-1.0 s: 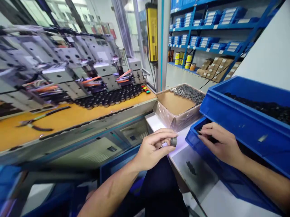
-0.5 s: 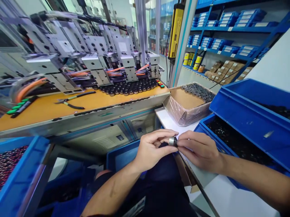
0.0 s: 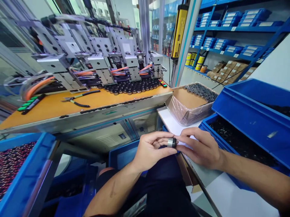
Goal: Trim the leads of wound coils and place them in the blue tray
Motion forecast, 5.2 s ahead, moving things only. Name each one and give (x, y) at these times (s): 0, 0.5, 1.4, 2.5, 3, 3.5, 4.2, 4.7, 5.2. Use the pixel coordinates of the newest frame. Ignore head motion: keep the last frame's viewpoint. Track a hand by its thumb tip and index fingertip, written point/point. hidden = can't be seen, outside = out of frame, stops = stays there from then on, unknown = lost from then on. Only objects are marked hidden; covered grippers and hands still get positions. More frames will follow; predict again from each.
silver metal ring housing: (171, 143) (171, 143) (170, 144) (164, 143) (154, 139) (157, 135) (157, 142) (150, 148) (135, 149)
small black plastic insert: (175, 143) (175, 144) (174, 144) hidden hidden (187, 131) (162, 141) (151, 145) (136, 144)
left hand: (177, 156)/(177, 136) (176, 156)/(176, 135) (175, 158)/(175, 137) (169, 150)/(165, 142) (162, 151)/(158, 133) (164, 144)/(161, 129) (166, 154)/(159, 138) (154, 154)/(151, 143) (125, 151)/(134, 139)

